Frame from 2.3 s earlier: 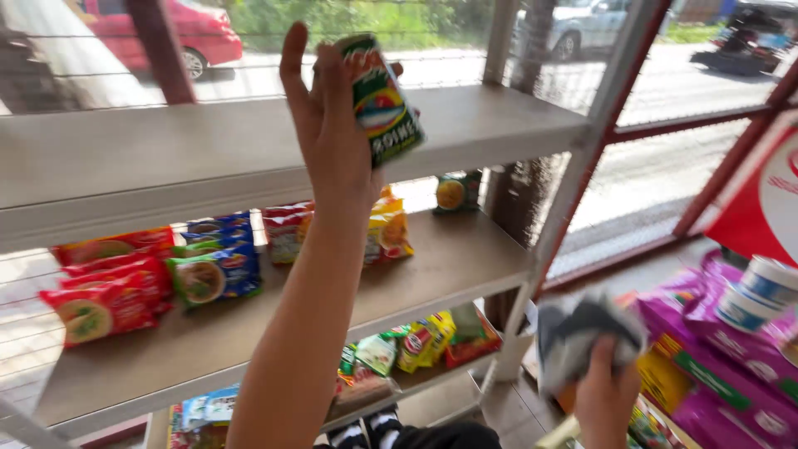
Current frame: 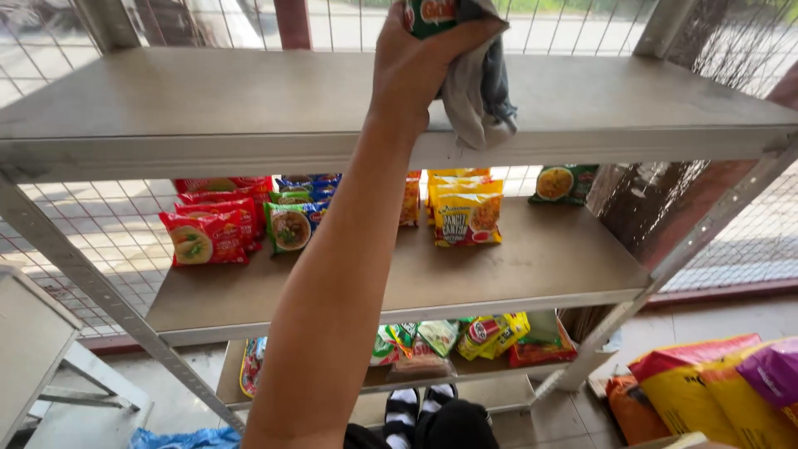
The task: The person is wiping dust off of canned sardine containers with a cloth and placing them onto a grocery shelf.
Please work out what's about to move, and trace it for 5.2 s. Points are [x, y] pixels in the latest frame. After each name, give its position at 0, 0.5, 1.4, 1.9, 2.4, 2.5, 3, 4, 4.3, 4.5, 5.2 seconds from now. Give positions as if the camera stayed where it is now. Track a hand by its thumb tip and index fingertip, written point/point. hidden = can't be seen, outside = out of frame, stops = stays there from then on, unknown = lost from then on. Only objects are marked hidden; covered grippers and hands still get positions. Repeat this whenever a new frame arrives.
green Gold Cup sardine can with red lettering: [433, 17] [448, 33] [472, 78] [472, 57] [462, 56] [465, 50] [456, 68] [461, 72] [484, 53] [487, 32] [485, 64]
gray cleaning cloth: hidden hidden outside outside [524, 21] [498, 46] [507, 30] [527, 22] [548, 21] [512, 53] [553, 29]
left hand: [489, 37]/[449, 10] [498, 41]/[470, 23] [487, 4]/[494, 19] [459, 5]/[491, 32] [445, 11]/[476, 25] [442, 8]/[476, 17] [434, 17]/[465, 25] [468, 16]/[477, 20] [490, 30]/[484, 4] [468, 12]/[487, 17] [485, 24]/[498, 37]

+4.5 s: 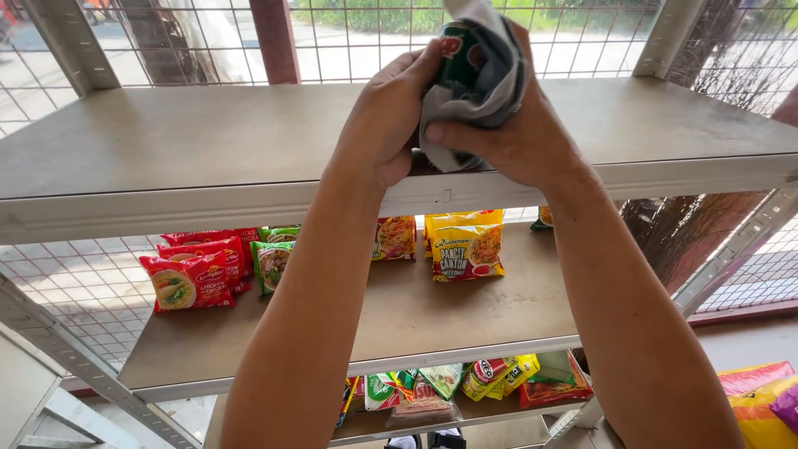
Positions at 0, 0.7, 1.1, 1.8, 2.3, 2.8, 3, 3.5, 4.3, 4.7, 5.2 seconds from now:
green Gold Cup sardine can with red lettering: [459, 62] [459, 96] [452, 92] [472, 90] [488, 90] [461, 95] [492, 74] [495, 72] [440, 71] [528, 96] [553, 112]
gray cleaning cloth: [484, 87] [528, 59] [518, 65] [531, 68] [533, 77] [511, 70] [532, 80] [554, 46] [461, 3] [494, 66] [515, 91]
left hand: [436, 43]/[459, 46] [454, 55]/[472, 66] [432, 63]/[441, 59] [467, 99]/[468, 43] [477, 84]/[469, 42] [483, 96]/[474, 93] [492, 108]/[475, 63] [497, 141]/[448, 55] [484, 134]/[431, 82] [517, 154]/[469, 67] [526, 100]/[495, 75]
right hand: [436, 126]/[470, 33] [486, 61]/[493, 55] [473, 74]/[474, 51] [503, 58]/[498, 46] [533, 43]/[516, 37] [483, 74]/[482, 56] [523, 41]/[513, 40] [510, 75]/[500, 60] [464, 90]/[494, 22] [507, 105]/[511, 69] [563, 95]/[538, 81]

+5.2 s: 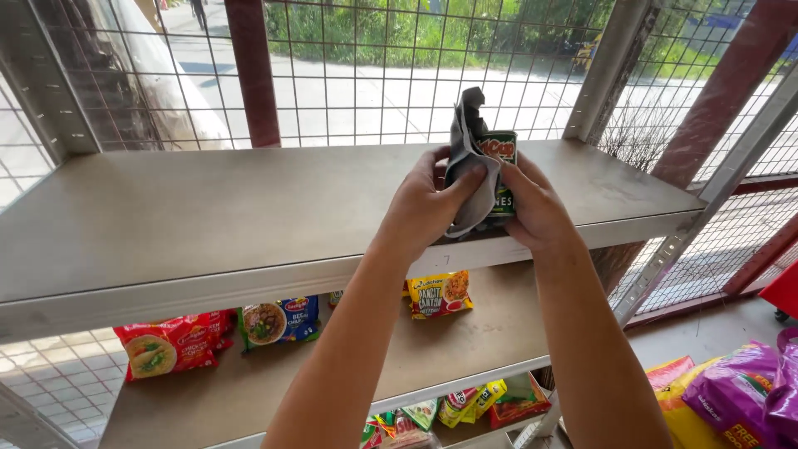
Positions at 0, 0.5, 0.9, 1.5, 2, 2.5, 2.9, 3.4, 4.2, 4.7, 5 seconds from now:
green Gold Cup sardine can with red lettering: [497, 172] [478, 159] [454, 189] [491, 156] [489, 171] [522, 122] [477, 156] [483, 172] [493, 203] [485, 240] [495, 192]
gray cleaning cloth: [469, 160] [448, 151] [426, 139] [481, 127] [498, 124] [499, 145] [442, 125] [458, 157] [453, 174] [458, 184] [463, 226]
left hand: [478, 169]/[452, 145] [477, 188]/[443, 142] [450, 167]/[426, 149] [475, 150]/[459, 105] [476, 159]/[477, 104] [475, 172]/[481, 127] [436, 122]/[434, 107] [472, 140]/[462, 131] [496, 179]/[465, 157] [500, 207]/[470, 167] [494, 204]/[498, 189]
right hand: [504, 160]/[484, 148] [471, 150]/[467, 120] [448, 205]/[442, 175] [493, 154]/[467, 149] [506, 140]/[475, 143] [516, 133]/[484, 140] [492, 160]/[466, 144] [488, 160]/[503, 103] [460, 246]/[503, 144] [456, 261]/[502, 163] [466, 250]/[530, 146]

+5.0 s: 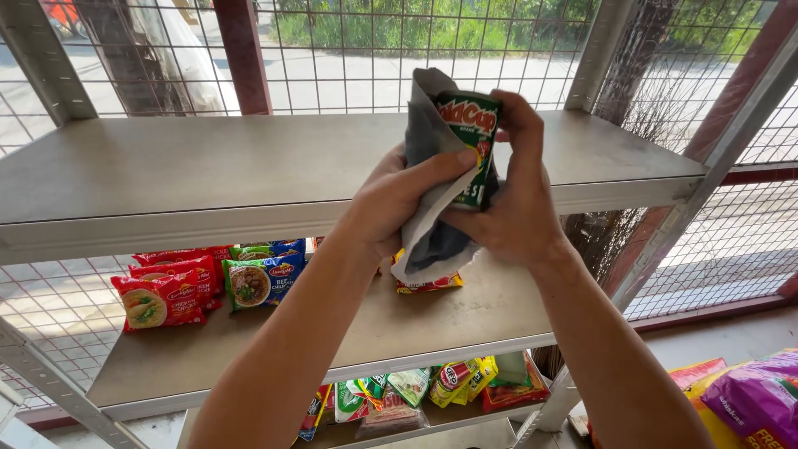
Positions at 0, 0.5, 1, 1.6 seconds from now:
green Gold Cup sardine can with red lettering: [468, 147] [508, 121] [610, 78] [583, 79]
gray cleaning cloth: [433, 181] [443, 169] [417, 130] [422, 154]
left hand: [459, 155]/[473, 147] [483, 180]/[460, 141] [428, 142]/[395, 102] [432, 167]/[397, 119]
right hand: [440, 209]/[502, 97] [480, 172]/[553, 80] [614, 69]/[631, 62] [576, 83]/[598, 75]

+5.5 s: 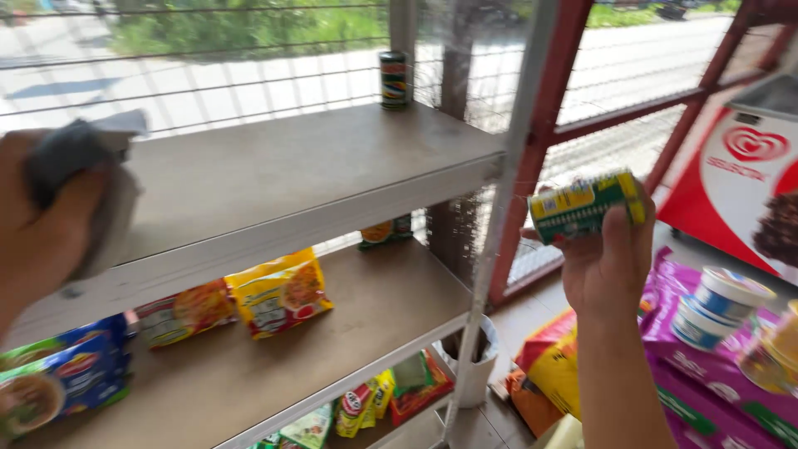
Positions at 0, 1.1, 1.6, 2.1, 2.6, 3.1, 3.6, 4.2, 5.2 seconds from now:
gray cleaning cloth: hidden [152, 124] [97, 132] [96, 136] [139, 129] [139, 149] [143, 145] [114, 139] [126, 148]
green and yellow Mega sardine can: [586, 207] [171, 45] [152, 113] [151, 112] [191, 63] [194, 98] [171, 92] [172, 147] [182, 149]
right hand: [614, 211]/[620, 178] [189, 122]/[186, 72] [151, 188]/[155, 76] [157, 181]/[173, 53] [176, 160]/[189, 44] [180, 178]/[197, 67] [161, 181]/[178, 51] [174, 205]/[159, 75] [181, 211]/[155, 84]

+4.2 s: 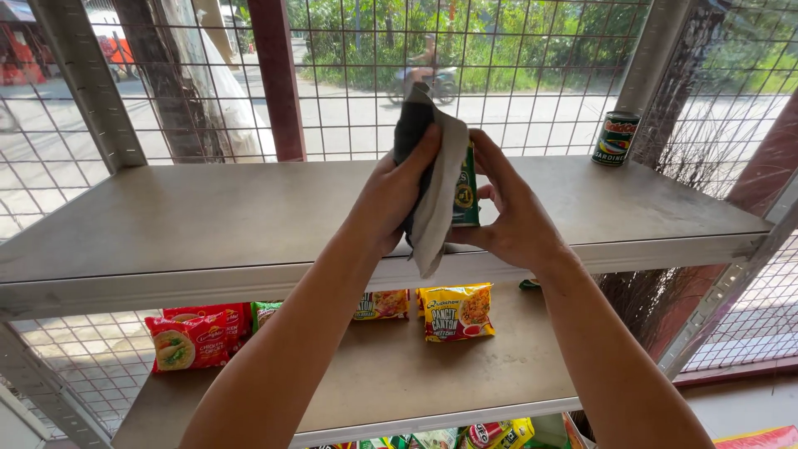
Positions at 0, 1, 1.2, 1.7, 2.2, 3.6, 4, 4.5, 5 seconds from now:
gray cleaning cloth: [428, 172] [434, 181] [448, 190] [435, 180] [423, 176] [443, 199] [432, 195] [434, 194] [411, 184]
green and yellow Mega sardine can: [465, 185] [468, 186] [479, 144] [470, 202] [465, 189] [468, 146] [467, 177] [466, 186] [452, 186]
left hand: [441, 137]/[456, 155] [438, 144]/[457, 161] [456, 157]/[468, 174] [451, 151]/[460, 167] [427, 140]/[449, 160] [458, 170]/[466, 174] [437, 153]/[455, 166] [438, 156]/[452, 166] [419, 144]/[441, 163]
right hand: [448, 231]/[477, 126] [447, 236]/[467, 132] [457, 216]/[486, 122] [449, 236]/[477, 125] [449, 245]/[465, 137] [450, 226]/[479, 130] [444, 236]/[478, 130] [439, 238]/[474, 130] [437, 241]/[466, 135]

